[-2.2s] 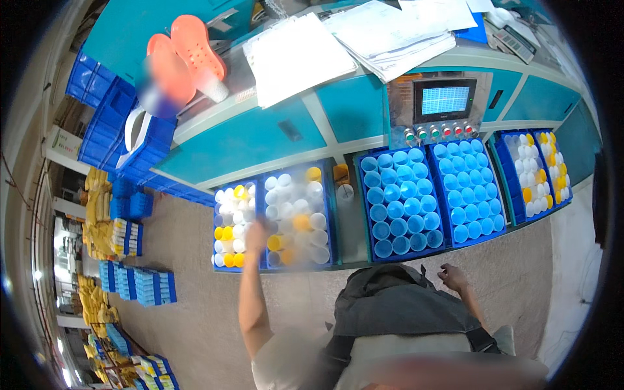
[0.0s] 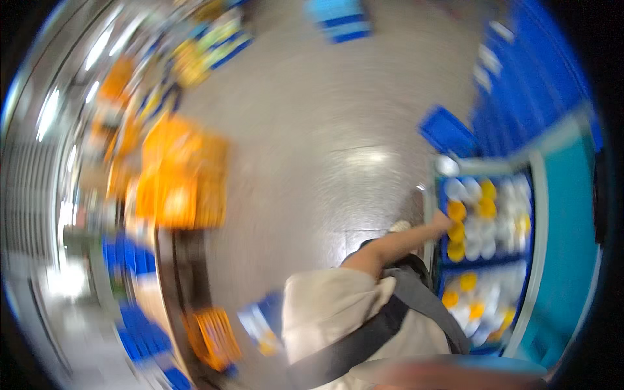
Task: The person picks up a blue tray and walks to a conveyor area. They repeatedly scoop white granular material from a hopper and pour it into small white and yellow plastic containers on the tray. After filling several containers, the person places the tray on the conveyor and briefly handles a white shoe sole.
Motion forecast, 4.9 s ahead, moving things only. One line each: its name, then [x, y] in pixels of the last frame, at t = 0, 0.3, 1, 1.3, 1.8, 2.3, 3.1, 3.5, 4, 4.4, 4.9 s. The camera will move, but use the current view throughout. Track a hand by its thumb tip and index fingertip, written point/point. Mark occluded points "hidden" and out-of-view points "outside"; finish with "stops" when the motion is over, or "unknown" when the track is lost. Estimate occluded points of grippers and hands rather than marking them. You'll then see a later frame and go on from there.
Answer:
blue plastic tray: [137, 257] [137, 257] [137, 257] [137, 257] [137, 257] [138, 261] [151, 184] [192, 157] [289, 170] [376, 196] [415, 125]
left hand: [454, 221]/[445, 220] [456, 216]/[449, 215] [259, 246]/[263, 245] [228, 267]/[233, 265] [140, 274]/[151, 277] [142, 270]/[148, 271] [145, 223]/[149, 220] [177, 182]/[178, 182] [240, 181]/[242, 179] [308, 191]/[317, 189] [355, 141]/[358, 135]

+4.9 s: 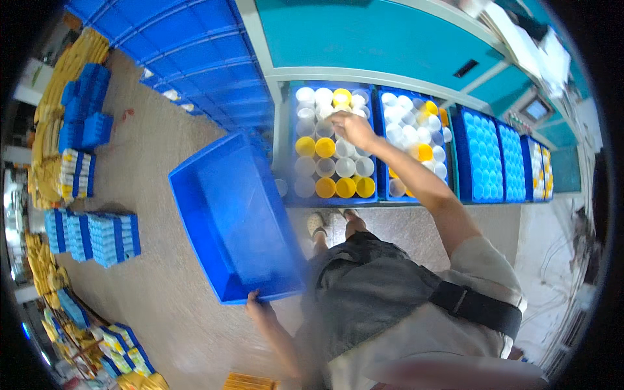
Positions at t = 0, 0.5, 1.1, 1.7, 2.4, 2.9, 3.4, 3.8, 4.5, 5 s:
blue plastic tray: [239, 219] [281, 231] [307, 213] [310, 216] [303, 222] [315, 224] [320, 231] [329, 274] [258, 371] outside
bunch of four white cups of granules: [315, 104] [311, 105] [289, 155] [282, 161] [270, 165] [291, 164] [285, 184] [281, 239] [215, 363] outside
bunch of one yellow and three white cups: [350, 105] [350, 105] [350, 105] [349, 106] [359, 84] [346, 175] [329, 175] [323, 207] [230, 332] [183, 368]
translucent cup of white granules: [474, 6] [474, 6] [474, 6] [474, 6] [474, 6] [474, 6] [469, 1] [457, 12] [278, 373] outside
left hand: [256, 291]/[248, 283] [308, 299]/[296, 300] [298, 286]/[284, 283] [299, 289]/[283, 288] [300, 293]/[289, 291] [307, 296]/[297, 292] [334, 307]/[318, 305] [352, 328]/[352, 333] outside outside
right hand: [338, 129]/[327, 122] [318, 106]/[313, 108] [293, 147]/[285, 153] [345, 101]/[334, 101] [371, 83]/[360, 82] [354, 178]/[343, 180] outside [452, 13]/outside [289, 380]/[267, 382] outside

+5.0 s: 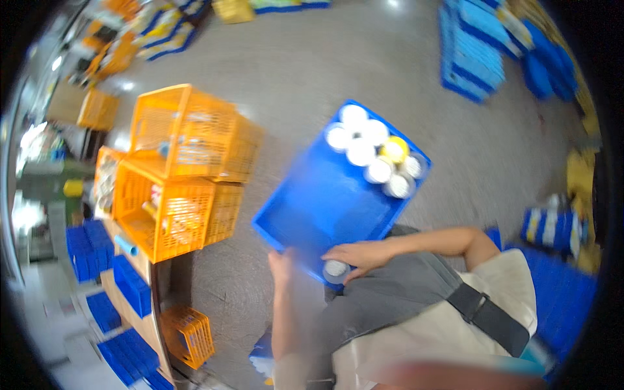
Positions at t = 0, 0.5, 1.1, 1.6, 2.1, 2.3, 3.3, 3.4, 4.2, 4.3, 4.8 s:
blue plastic tray: [341, 195] [256, 70] [193, 28] [155, 44] [119, 74] [109, 87] [80, 127] [78, 129] [68, 134] [66, 133] [62, 129]
bunch of four white cups of granules: [357, 135] [269, 29] [198, 7] [158, 28] [119, 64] [108, 77] [80, 119] [78, 121] [69, 126] [68, 125] [64, 121]
bunch of one yellow and three white cups: [398, 168] [274, 32] [197, 3] [155, 24] [117, 59] [105, 73] [78, 117] [76, 119] [67, 126] [65, 126] [61, 122]
translucent cup of white granules: [336, 270] [252, 119] [186, 50] [151, 59] [120, 82] [110, 94] [80, 133] [77, 136] [67, 140] [65, 140] [61, 136]
left hand: [296, 249]/[295, 249] [223, 110]/[225, 108] [174, 38]/[165, 45] [147, 59]/[144, 60] [115, 83]/[114, 84] [106, 95]/[105, 95] [78, 134]/[77, 134] [75, 137]/[75, 137] [66, 140]/[66, 141] [64, 140]/[64, 140] [60, 137]/[60, 138]
right hand: [346, 284]/[325, 258] [294, 23]/[303, 22] [218, 3]/[228, 4] [168, 22]/[174, 20] [127, 57]/[130, 55] [116, 69]/[117, 68] [84, 114]/[85, 112] [82, 116]/[83, 115] [71, 123]/[72, 122] [70, 122]/[71, 121] [65, 119]/[66, 117]

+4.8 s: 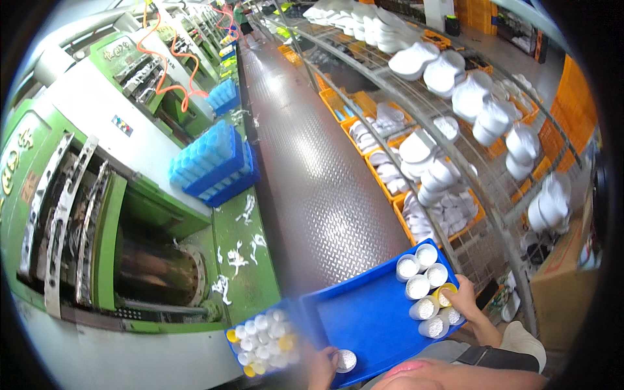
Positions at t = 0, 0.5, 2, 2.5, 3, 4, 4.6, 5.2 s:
blue plastic tray: [375, 314] [319, 160] [260, 40] [258, 33] [255, 29] [248, 24] stops
bunch of four white cups of granules: [421, 271] [351, 123] [274, 31] [268, 25] [265, 22] [256, 20] stops
bunch of one yellow and three white cups: [437, 311] [369, 147] [276, 34] [269, 27] [264, 24] [256, 20] stops
translucent cup of white granules: [344, 361] [286, 201] [248, 46] [248, 38] [245, 33] [241, 27] [243, 25] [245, 24]
left hand: [330, 352]/[325, 343] [280, 188]/[276, 186] [246, 43]/[243, 44] [246, 35]/[246, 36] [245, 32]/[245, 31] [241, 26]/[241, 26] stops
right hand: [444, 292]/[450, 281] [382, 142]/[387, 137] [284, 36]/[288, 34] [276, 28]/[279, 27] [270, 25]/[273, 24] [260, 21]/[262, 20] stops

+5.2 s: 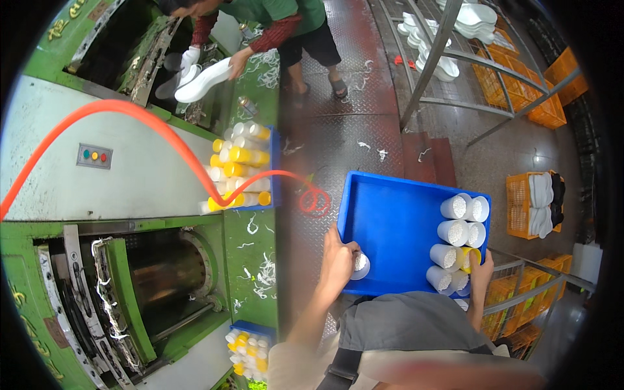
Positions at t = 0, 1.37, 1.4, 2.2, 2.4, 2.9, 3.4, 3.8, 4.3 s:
blue plastic tray: [413, 235] [411, 221] [412, 220] [417, 218] [420, 215] [414, 197] [393, 132] [368, 122] [357, 113]
bunch of four white cups of granules: [464, 220] [467, 195] [468, 195] [471, 193] [472, 188] [457, 163] [437, 102] [408, 88] [393, 75]
bunch of one yellow and three white cups: [454, 270] [462, 245] [462, 245] [465, 242] [469, 236] [464, 210] [447, 142] [426, 124] [415, 109]
translucent cup of white granules: [358, 265] [359, 259] [360, 259] [366, 258] [372, 256] [370, 239] [353, 170] [335, 165] [329, 162]
left hand: [354, 252]/[356, 244] [365, 246]/[360, 238] [366, 246]/[360, 237] [365, 245]/[359, 232] [379, 240]/[374, 232] [372, 223]/[367, 216] [355, 146]/[349, 141] [328, 155]/[326, 151] [319, 155]/[317, 151]
right hand: [473, 252]/[479, 248] [472, 226]/[479, 220] [472, 226]/[479, 220] [476, 222]/[481, 218] [478, 217]/[483, 212] [472, 192]/[477, 186] [462, 137]/[466, 132] [436, 115]/[439, 112] [422, 98]/[425, 94]

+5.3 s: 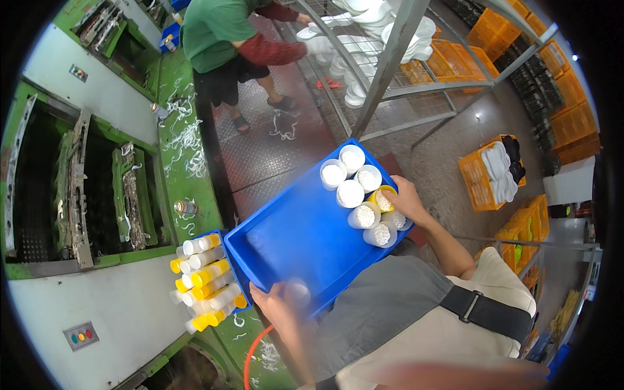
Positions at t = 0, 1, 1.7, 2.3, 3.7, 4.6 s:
blue plastic tray: [317, 231] [285, 234] [299, 238] [317, 242] [322, 337] [339, 286]
bunch of four white cups of granules: [350, 175] [291, 171] [302, 177] [319, 182] [305, 288] [315, 234]
bunch of one yellow and three white cups: [380, 216] [333, 196] [343, 198] [360, 208] [357, 294] [370, 237]
translucent cup of white granules: [295, 294] [285, 290] [301, 294] [317, 293] [336, 382] [356, 347]
left hand: [286, 288]/[282, 285] [273, 288]/[267, 282] [289, 289]/[283, 288] [303, 297]/[295, 294] [333, 385]/[317, 383] [347, 353]/[340, 347]
right hand: [384, 192]/[387, 181] [330, 168]/[331, 157] [344, 174]/[344, 163] [361, 175]/[354, 166] [347, 267]/[343, 253] [355, 219]/[350, 201]

